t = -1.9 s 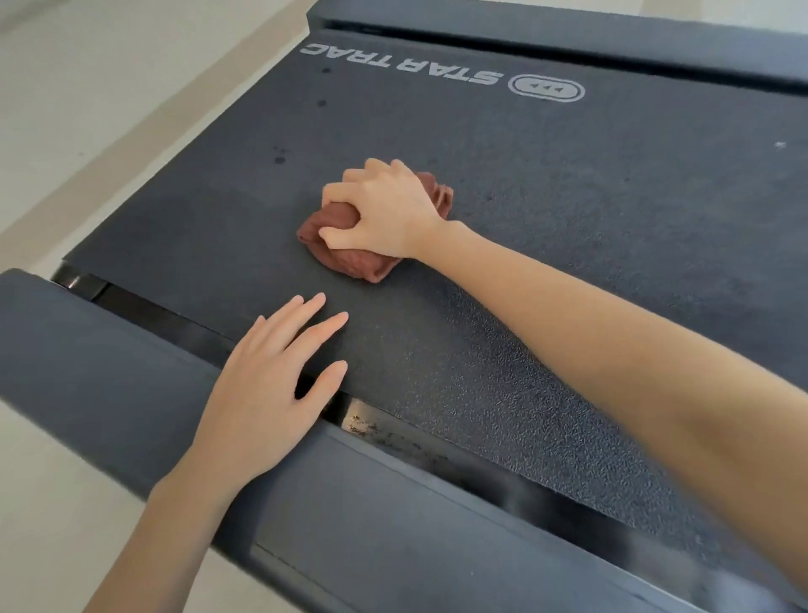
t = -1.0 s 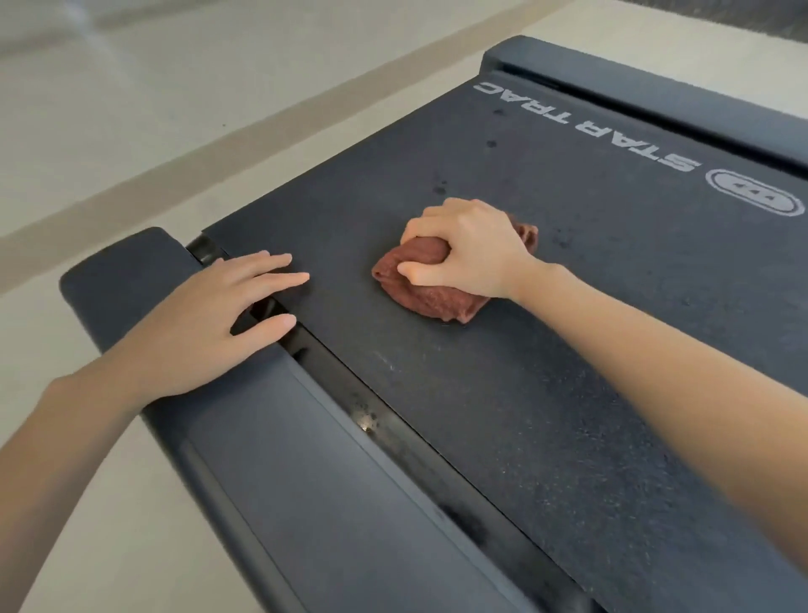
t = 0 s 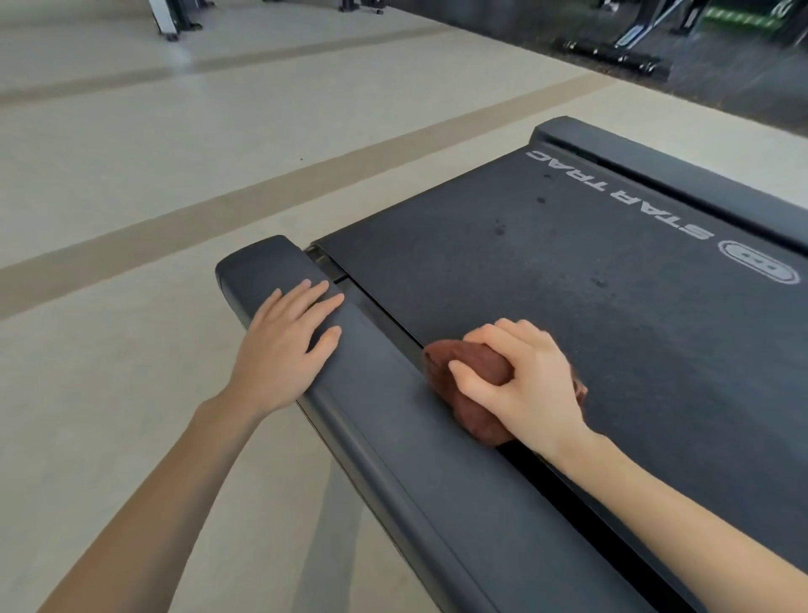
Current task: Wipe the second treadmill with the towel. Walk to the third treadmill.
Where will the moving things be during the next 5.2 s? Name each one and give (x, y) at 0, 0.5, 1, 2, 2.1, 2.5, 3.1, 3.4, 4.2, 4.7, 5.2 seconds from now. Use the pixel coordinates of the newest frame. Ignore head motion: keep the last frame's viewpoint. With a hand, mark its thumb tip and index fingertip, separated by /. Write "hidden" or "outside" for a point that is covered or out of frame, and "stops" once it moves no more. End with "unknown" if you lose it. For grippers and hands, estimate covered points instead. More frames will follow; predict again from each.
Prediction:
reddish-brown towel: (495, 389) (367, 345) (437, 312) (543, 377) (541, 374) (510, 384) (480, 372) (371, 381) (23, 443) outside hidden
left hand: (335, 319)/(340, 290) (274, 323)/(279, 287) (275, 429)/(273, 366) (465, 447)/(460, 388) (458, 454)/(454, 397) (433, 474)/(435, 416) (354, 435)/(375, 397) (164, 470)/(206, 424) outside unknown
right hand: (454, 367)/(461, 361) (313, 322)/(336, 313) (391, 286)/(411, 283) (499, 379)/(511, 327) (498, 373)/(505, 327) (485, 380)/(481, 365) (448, 374)/(469, 314) (336, 391)/(338, 320) (0, 472)/outside outside unknown

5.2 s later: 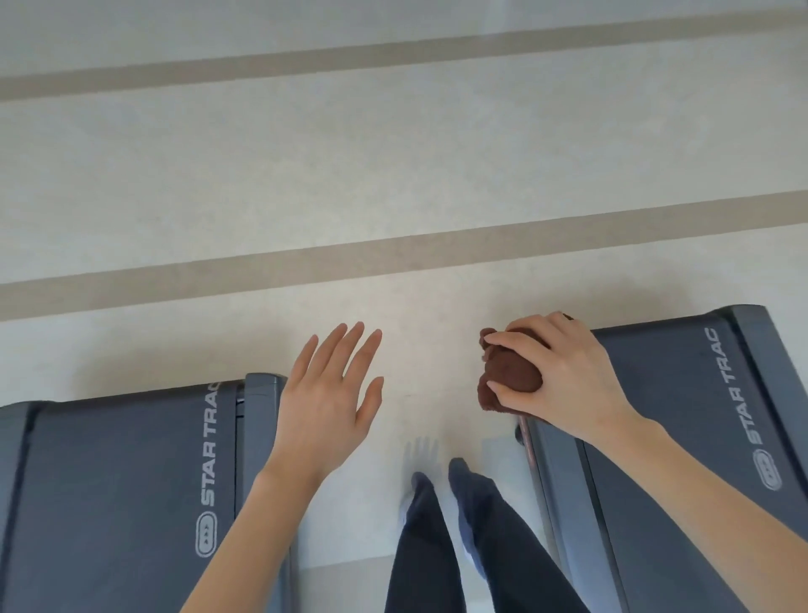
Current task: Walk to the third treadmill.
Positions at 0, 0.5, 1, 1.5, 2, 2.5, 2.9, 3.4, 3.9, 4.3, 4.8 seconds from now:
reddish-brown towel: (515, 373) (589, 352) (720, 189) (709, 64) (720, 52) outside outside outside outside outside outside
left hand: (374, 374)/(372, 335) (433, 304)/(431, 267) (575, 113)/(570, 105) outside/(560, 9) outside/(651, 0) outside outside outside outside outside outside
right hand: (495, 383)/(497, 340) (558, 356)/(575, 308) (686, 182)/(720, 145) (694, 51)/(730, 25) (718, 36)/(751, 30) outside outside outside outside outside outside

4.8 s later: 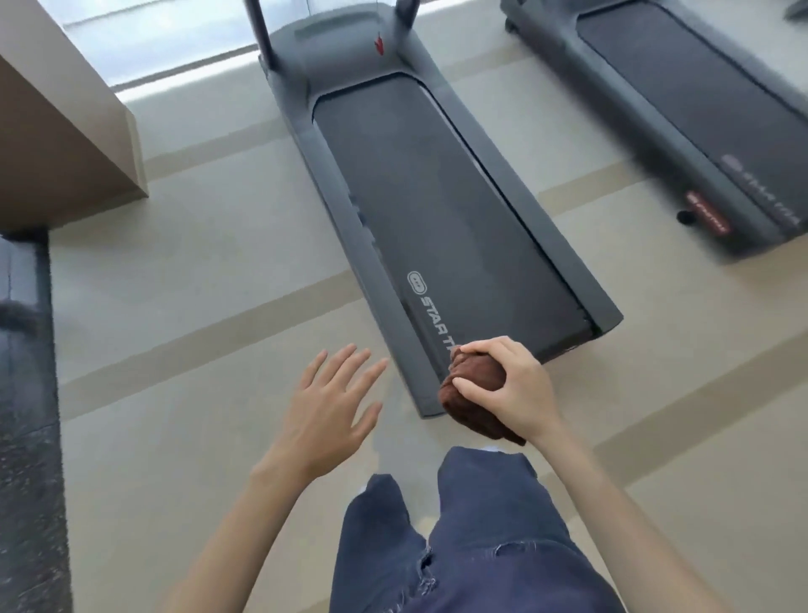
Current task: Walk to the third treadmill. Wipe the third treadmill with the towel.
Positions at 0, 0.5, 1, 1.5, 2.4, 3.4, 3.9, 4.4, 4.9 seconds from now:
reddish-brown towel: (478, 393) (502, 370) (521, 322) (473, 344) (508, 340) (458, 365) (464, 360) (514, 327) (474, 326)
left hand: (377, 397)/(379, 363) (419, 334)/(441, 305) (460, 297)/(482, 284) (439, 323)/(453, 317) (458, 333)/(473, 324) (456, 333)/(471, 324) (455, 332)/(470, 325) (458, 324)/(470, 315) (458, 314)/(468, 305)
right hand: (457, 382)/(461, 355) (494, 350)/(508, 333) (517, 304)/(531, 300) (471, 335)/(485, 336) (507, 328)/(518, 333) (453, 356)/(466, 358) (460, 349)/(472, 353) (514, 314)/(528, 322) (471, 316)/(483, 318)

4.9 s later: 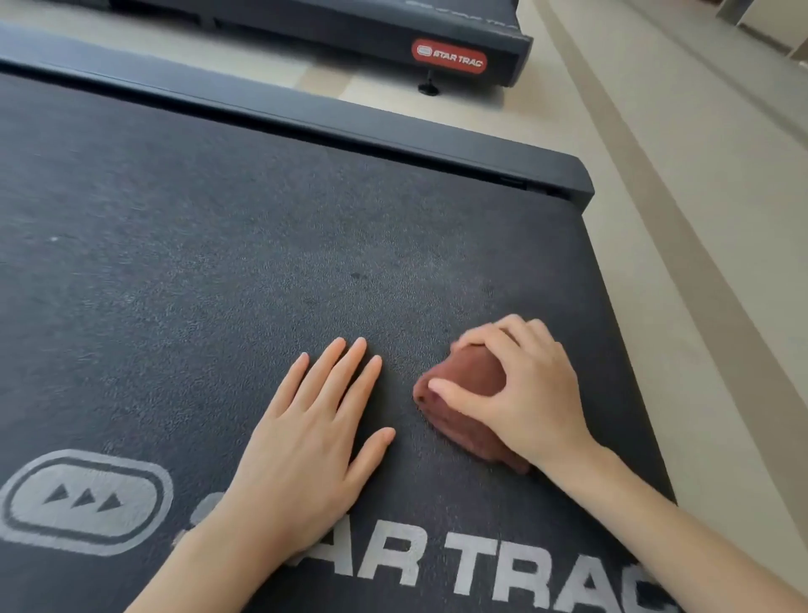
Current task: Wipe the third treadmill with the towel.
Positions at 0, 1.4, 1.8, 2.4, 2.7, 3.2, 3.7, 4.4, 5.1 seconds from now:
reddish-brown towel: (471, 402) (361, 311) (364, 350) (356, 277) (354, 465) (349, 241) (453, 546) (371, 391) (189, 359)
left hand: (388, 424)/(371, 366) (253, 376)/(263, 307) (265, 378)/(264, 319) (248, 374)/(252, 300) (263, 367)/(252, 302) (256, 375)/(255, 308) (260, 377)/(252, 320) (262, 422)/(255, 351) (13, 442)/(47, 344)
right hand: (431, 382)/(455, 355) (334, 319)/(319, 274) (322, 348)/(329, 317) (327, 273)/(324, 255) (306, 507)/(315, 451) (311, 227)/(329, 212) (408, 579)/(425, 530) (332, 379)/(360, 351) (138, 347)/(175, 320)

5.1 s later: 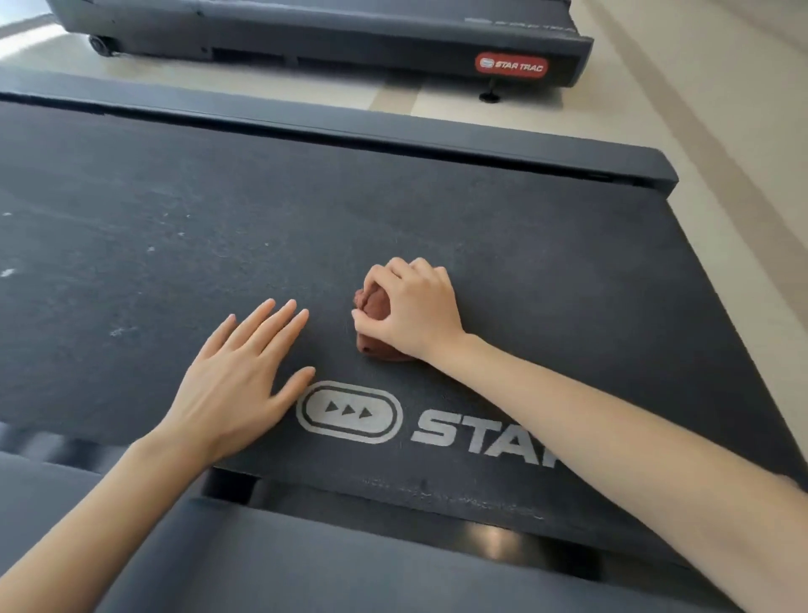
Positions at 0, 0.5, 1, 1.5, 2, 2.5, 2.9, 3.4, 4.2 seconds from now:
reddish-brown towel: (384, 322) (439, 456) (323, 352) (424, 411) (432, 221) (391, 340) (370, 205) (325, 367) (249, 263)
left hand: (311, 367)/(303, 310) (295, 362)/(308, 308) (270, 339)/(272, 296) (305, 350)/(313, 303) (328, 312)/(335, 275) (298, 308)/(303, 268) (298, 300)/(307, 268) (232, 313)/(234, 275) (121, 323)/(97, 284)
right hand: (354, 313)/(371, 295) (400, 456)/(421, 431) (289, 333)/(313, 319) (387, 417)/(406, 394) (407, 201)/(426, 196) (361, 345)/(375, 327) (347, 189)/(364, 185) (289, 368)/(304, 347) (218, 252)/(244, 237)

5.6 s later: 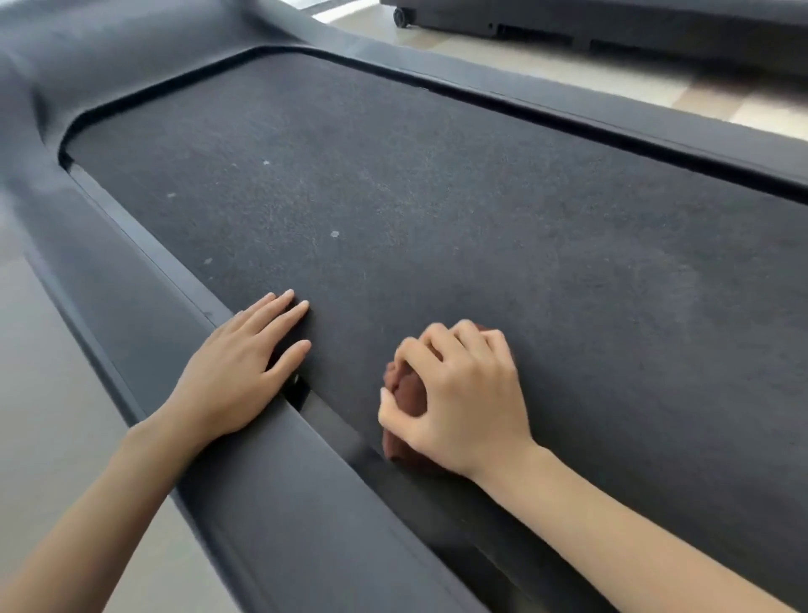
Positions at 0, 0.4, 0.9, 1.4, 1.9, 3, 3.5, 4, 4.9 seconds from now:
reddish-brown towel: (420, 407) (380, 332) (449, 469) (484, 205) (400, 382) (332, 332) (339, 228) (281, 338) (342, 354)
left hand: (311, 336)/(308, 296) (326, 330)/(343, 282) (322, 363)/(368, 304) (347, 346)/(377, 310) (327, 329)/(341, 292) (245, 311)/(264, 280) (242, 309)/(260, 268) (171, 290)/(159, 254) (179, 289)/(166, 258)
right hand: (385, 386)/(410, 371) (354, 311)/(384, 299) (423, 425)/(454, 419) (464, 177)/(488, 178) (358, 397)/(383, 365) (300, 313)/(328, 305) (316, 207)/(343, 201) (246, 325)/(274, 310) (302, 366)/(319, 336)

